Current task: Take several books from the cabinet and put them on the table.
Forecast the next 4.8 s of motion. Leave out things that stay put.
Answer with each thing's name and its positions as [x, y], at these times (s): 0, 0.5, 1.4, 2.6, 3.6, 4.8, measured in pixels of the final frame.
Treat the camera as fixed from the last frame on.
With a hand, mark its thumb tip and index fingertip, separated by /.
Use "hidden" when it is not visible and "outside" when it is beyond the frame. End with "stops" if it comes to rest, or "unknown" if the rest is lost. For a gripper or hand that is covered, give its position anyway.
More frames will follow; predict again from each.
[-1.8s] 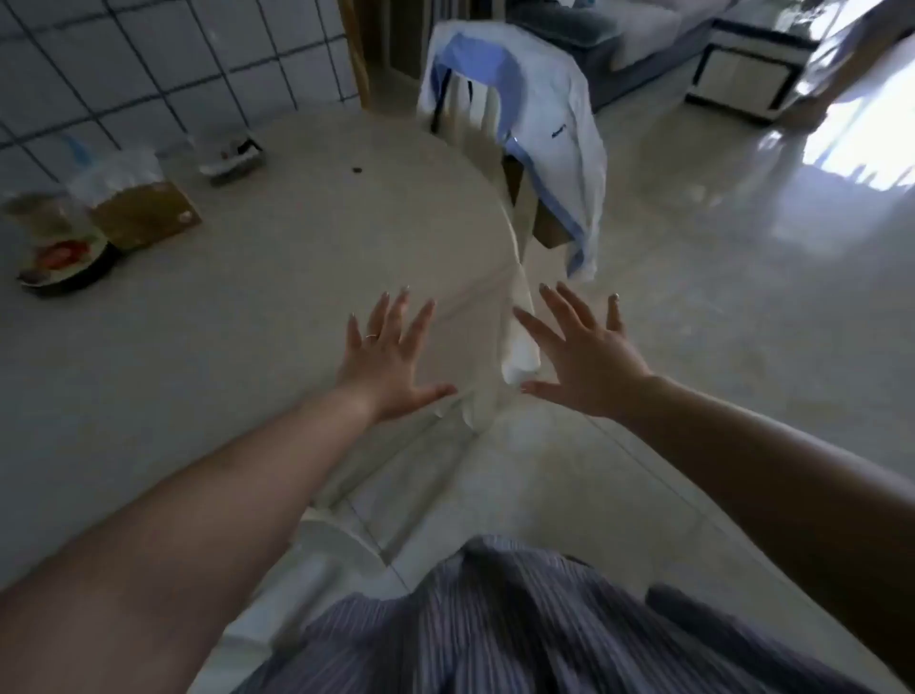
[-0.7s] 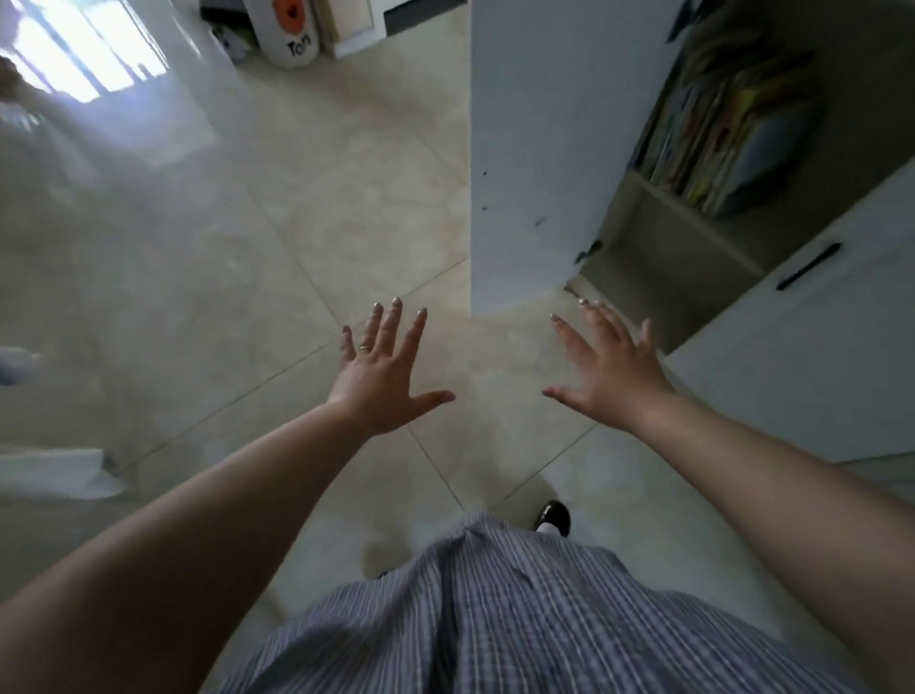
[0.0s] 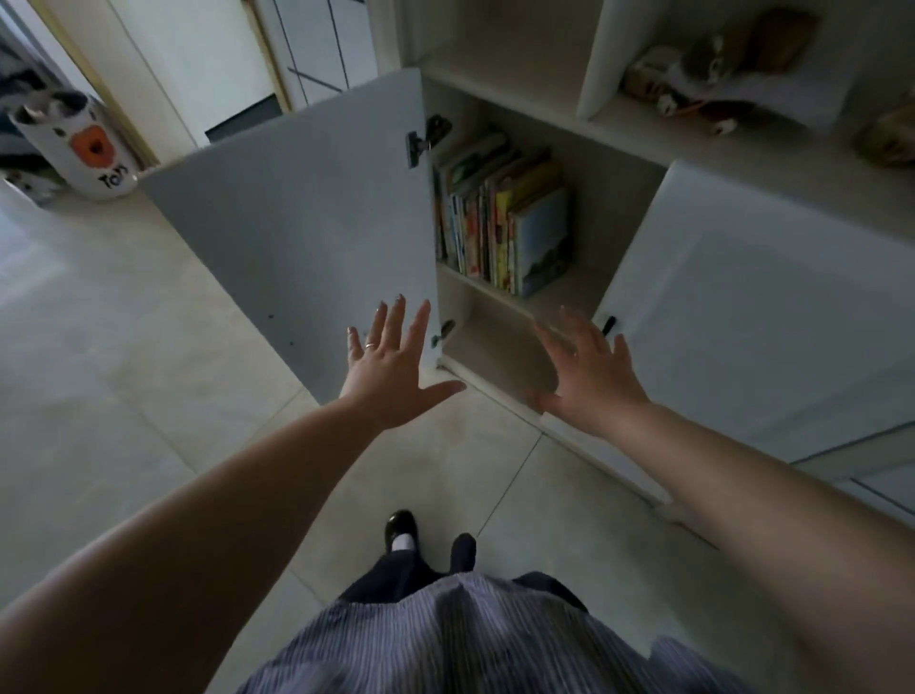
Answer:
stack of books with blue landscape cover: [535, 229] [535, 229] [530, 220] [537, 214] [491, 293] outside
left hand: [466, 381]/[423, 295] [493, 233]/[470, 179] [498, 214]/[489, 187] [540, 235]/[512, 233] [455, 256]/[466, 258] outside
right hand: [520, 383]/[540, 312] [515, 259]/[555, 219] [503, 240]/[537, 221] [529, 251]/[535, 235] [519, 248]/[518, 272] outside

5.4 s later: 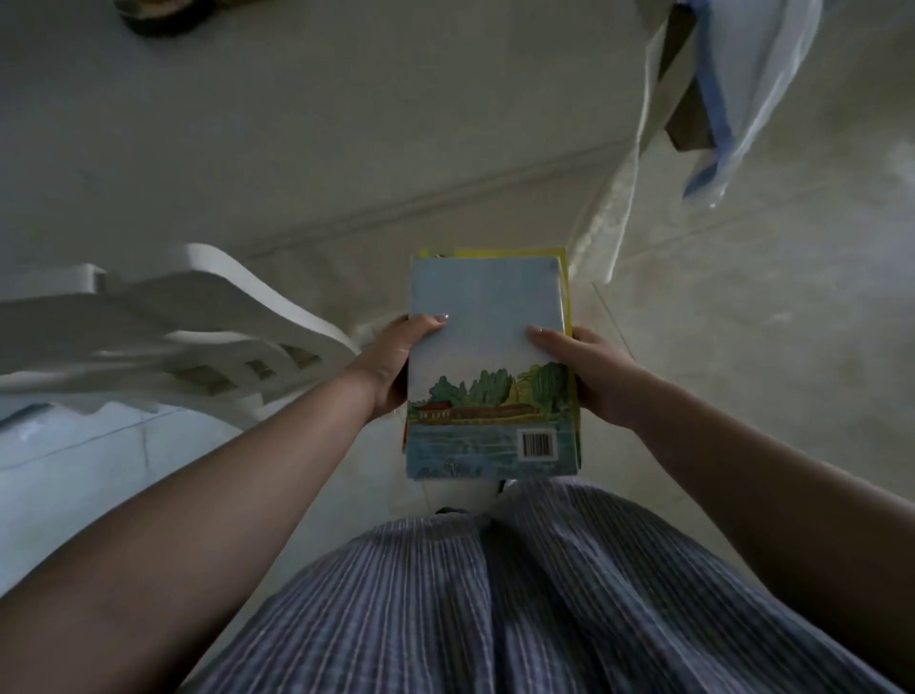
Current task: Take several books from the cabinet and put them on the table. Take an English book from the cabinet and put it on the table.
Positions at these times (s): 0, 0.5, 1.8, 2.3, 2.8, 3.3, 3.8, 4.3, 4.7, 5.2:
stack of books with blue landscape cover: [490, 363] [435, 176] [259, 25] [259, 25] [254, 16] [254, 18] [254, 18] hidden hidden hidden
left hand: [446, 321]/[456, 322] [384, 148]/[392, 161] [222, 2]/[226, 28] outside/[229, 27] [227, 17]/[235, 47] [266, 90]/[255, 121] [394, 88]/[390, 100] [646, 347]/[638, 344] outside outside
right hand: [523, 335]/[521, 343] [449, 136]/[457, 164] outside/[289, 26] outside/[306, 24] outside/[315, 24] [316, 60]/[322, 69] [427, 93]/[429, 105] [689, 372]/[678, 382] outside outside

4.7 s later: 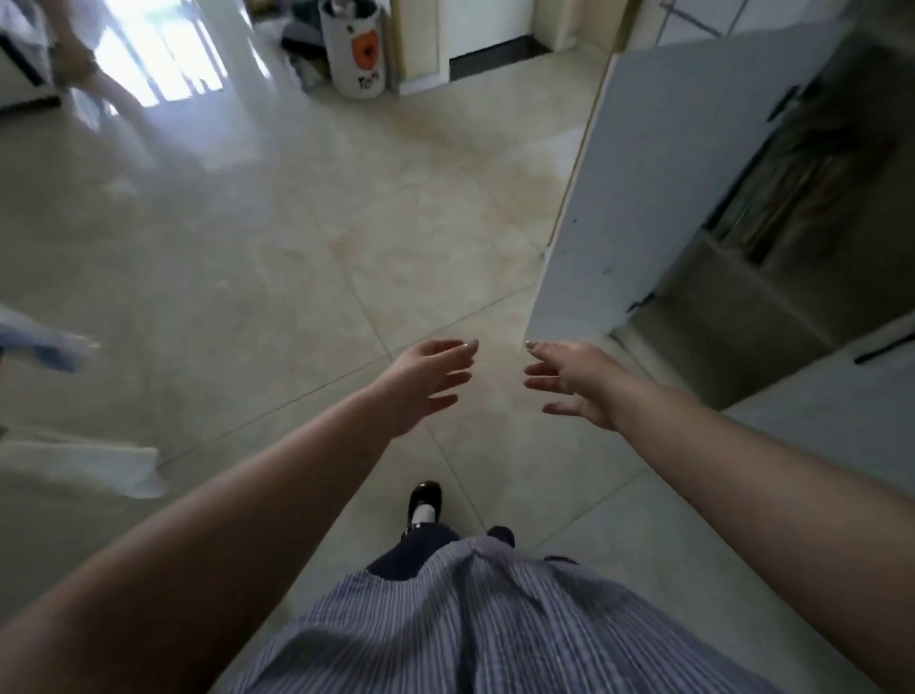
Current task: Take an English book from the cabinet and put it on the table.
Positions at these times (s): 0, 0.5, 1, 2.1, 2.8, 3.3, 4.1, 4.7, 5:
red and white English textbook: [803, 200] [803, 200] [803, 200] [832, 185] [825, 194] [817, 212] [811, 252] [852, 286] [823, 329]
left hand: [478, 343]/[474, 347] [634, 256]/[622, 268] [732, 211]/[717, 222] [839, 200]/[811, 172] [843, 197]/[819, 184] [826, 201]/[799, 194] [831, 183]/[827, 204] [869, 240]/[878, 244] [846, 285]/[852, 297]
right hand: [525, 343]/[523, 351] [702, 285]/[697, 290] [777, 266]/[776, 267] [849, 189]/[855, 181] [835, 192]/[833, 188] [828, 221]/[842, 214] [858, 244]/[830, 257] [906, 279]/[878, 291] [868, 327]/[839, 334]

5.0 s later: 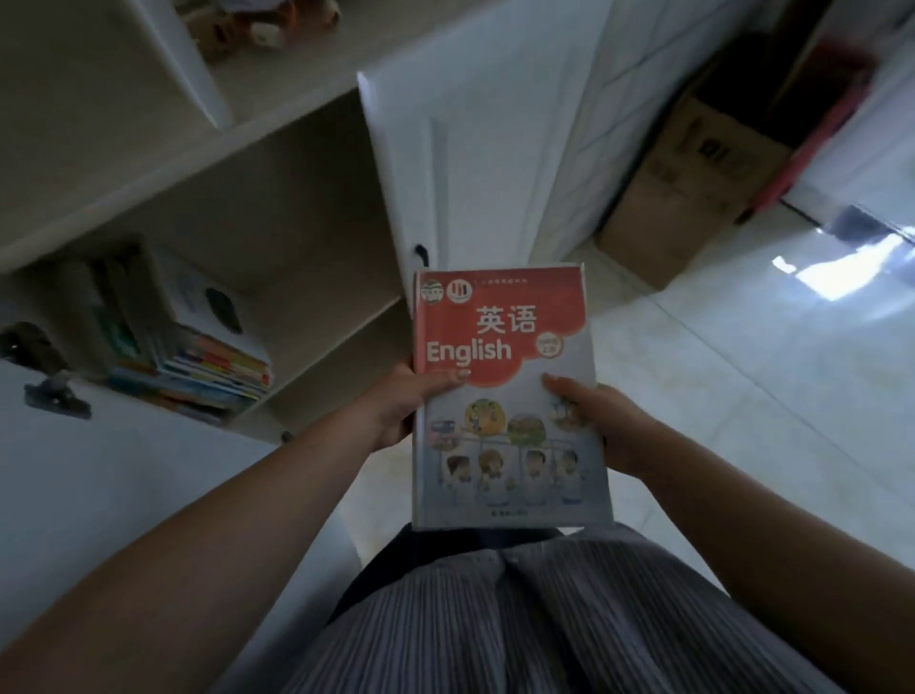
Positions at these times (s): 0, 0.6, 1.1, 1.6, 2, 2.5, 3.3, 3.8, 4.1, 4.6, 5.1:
red and white English textbook: [508, 396] [711, 604] outside outside outside hidden hidden hidden hidden hidden hidden
left hand: [466, 379]/[465, 363] [672, 539]/[667, 510] outside outside outside unknown
right hand: [543, 381]/[530, 394] [752, 604]/[718, 594] outside outside outside unknown

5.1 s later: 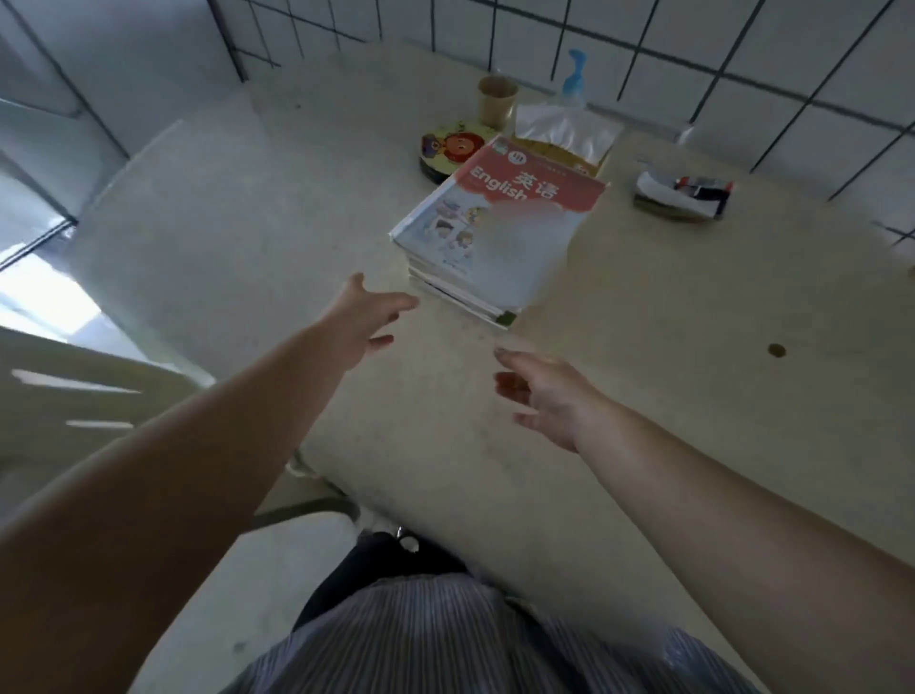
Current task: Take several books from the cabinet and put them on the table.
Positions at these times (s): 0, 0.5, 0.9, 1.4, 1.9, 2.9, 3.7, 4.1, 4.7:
left hand: [418, 300]/[364, 274] [403, 554]/[358, 500] outside outside unknown
right hand: [489, 353]/[495, 365] [456, 527]/[467, 536] outside outside unknown

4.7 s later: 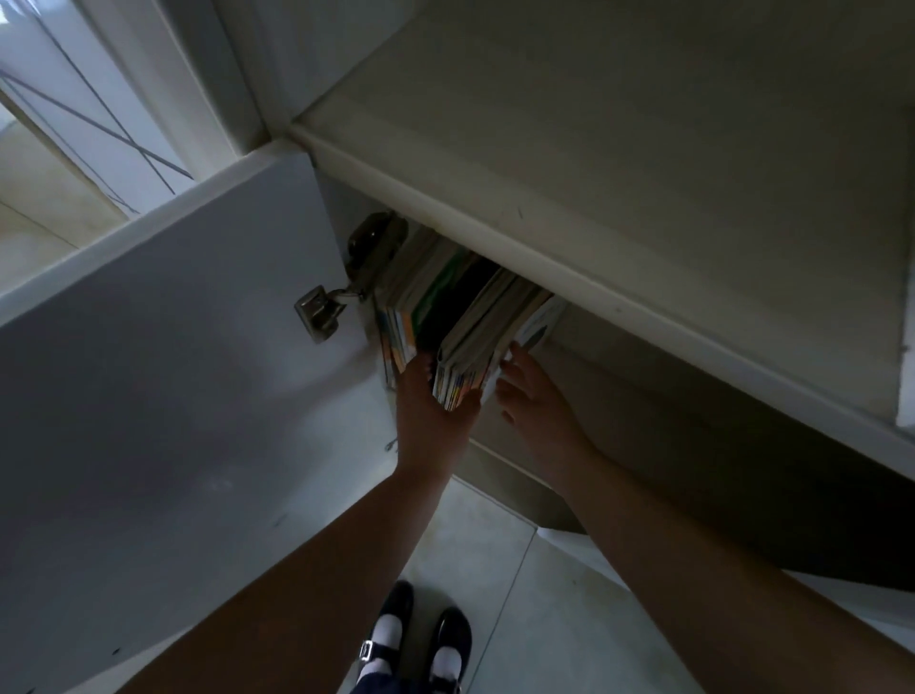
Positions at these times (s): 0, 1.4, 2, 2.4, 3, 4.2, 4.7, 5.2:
stack of books with white illustrated cover: [486, 336] [509, 472] [444, 659] outside outside hidden hidden hidden
left hand: [479, 390]/[447, 357] [499, 480]/[483, 444] outside/[369, 685] outside unknown
right hand: [500, 390]/[505, 341] [569, 455]/[558, 440] [500, 667]/[496, 630] outside unknown

